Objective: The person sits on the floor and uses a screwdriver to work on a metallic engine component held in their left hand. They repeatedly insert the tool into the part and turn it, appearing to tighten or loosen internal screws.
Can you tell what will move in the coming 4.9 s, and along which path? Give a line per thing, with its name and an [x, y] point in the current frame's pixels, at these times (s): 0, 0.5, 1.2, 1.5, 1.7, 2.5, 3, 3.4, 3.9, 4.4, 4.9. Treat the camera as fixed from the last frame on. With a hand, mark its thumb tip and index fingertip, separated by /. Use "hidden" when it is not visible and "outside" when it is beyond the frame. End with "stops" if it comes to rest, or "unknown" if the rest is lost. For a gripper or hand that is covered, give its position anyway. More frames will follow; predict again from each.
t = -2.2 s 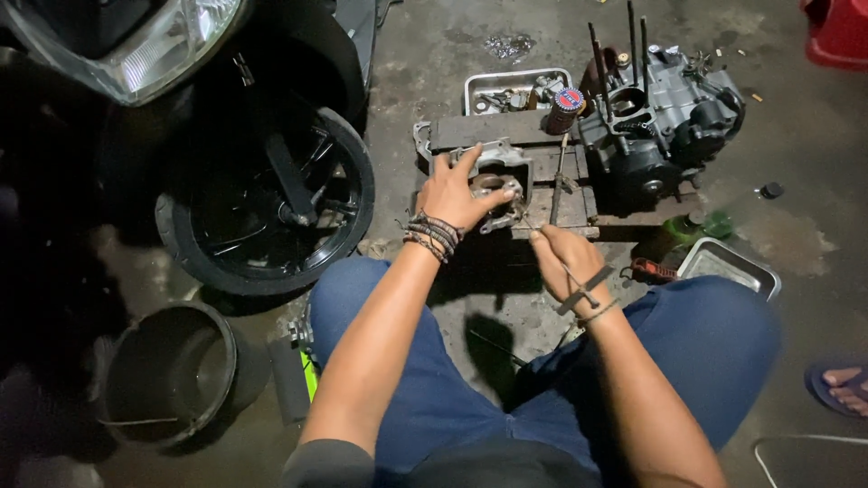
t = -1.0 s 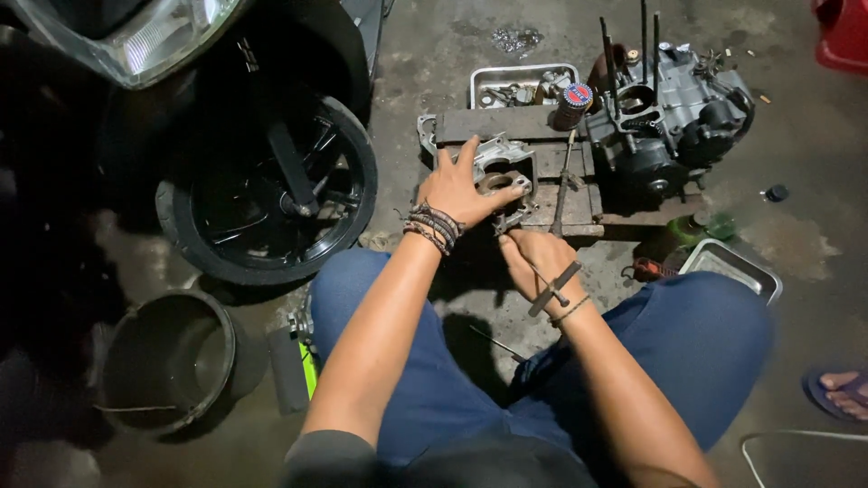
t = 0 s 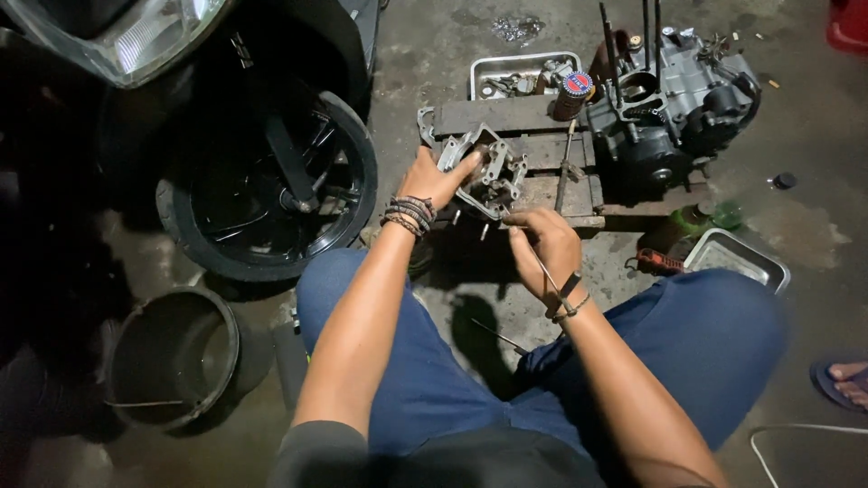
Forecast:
T-handle wrench with black grip: [538, 260] [526, 255] [528, 252] [528, 255] [526, 250] [530, 251] [535, 253] [534, 253] [528, 255] [520, 264] [527, 268]

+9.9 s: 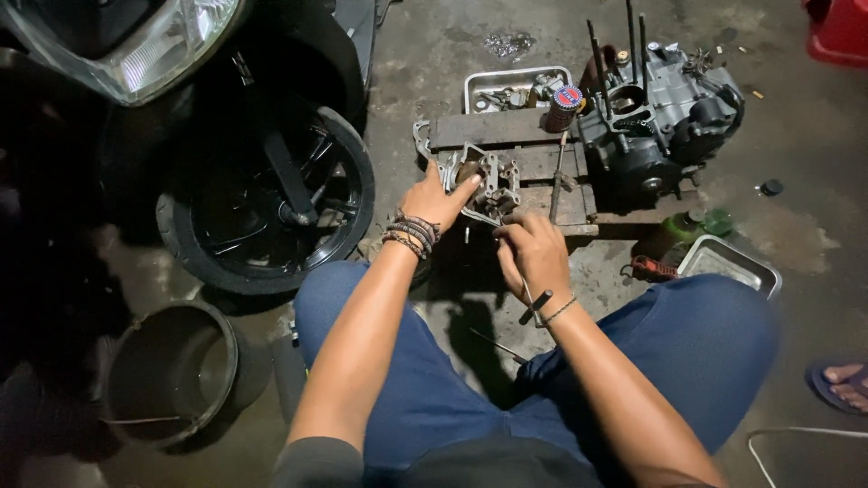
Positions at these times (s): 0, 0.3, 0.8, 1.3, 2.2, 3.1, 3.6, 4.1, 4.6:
right hand: [501, 242]/[496, 238] [502, 240]/[496, 236] [513, 232]/[503, 227] [504, 235]/[497, 230] [509, 232]/[498, 227] [499, 238]/[493, 230] [517, 228]/[506, 221] [511, 230]/[502, 223] [508, 232]/[498, 224]

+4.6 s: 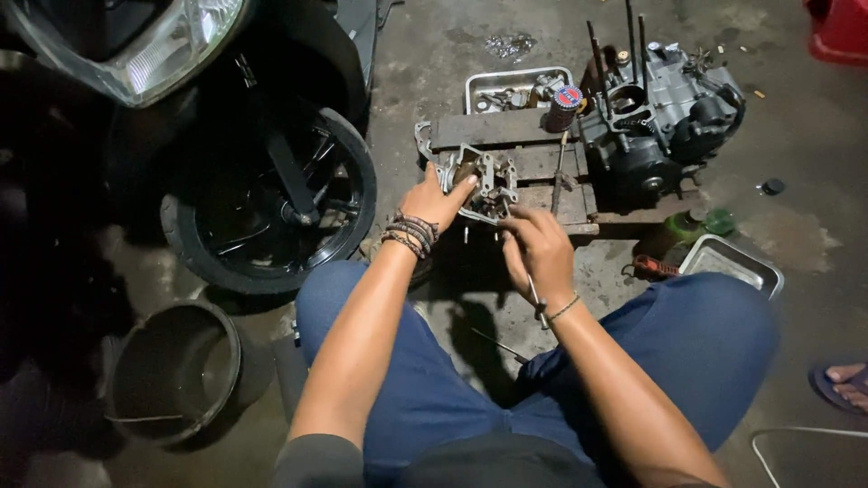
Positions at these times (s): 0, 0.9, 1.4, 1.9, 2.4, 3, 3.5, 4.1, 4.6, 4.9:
T-handle wrench with black grip: [525, 266] [522, 267] [522, 268] [522, 270] [521, 270] [527, 277] [528, 285] [526, 275] stops

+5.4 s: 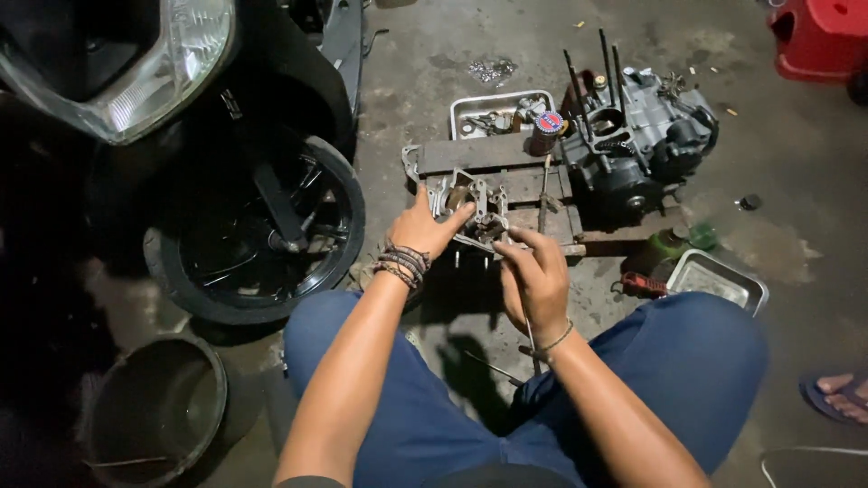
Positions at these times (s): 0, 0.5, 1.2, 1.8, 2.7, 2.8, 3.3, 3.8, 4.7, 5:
right hand: [506, 257]/[494, 245] [507, 263]/[490, 253] [491, 273]/[483, 259] [505, 258]/[488, 248] [494, 271]/[479, 257] [499, 263]/[484, 254] [501, 267]/[490, 257] [499, 259]/[485, 252] [491, 271]/[485, 260] [493, 268]/[484, 259]

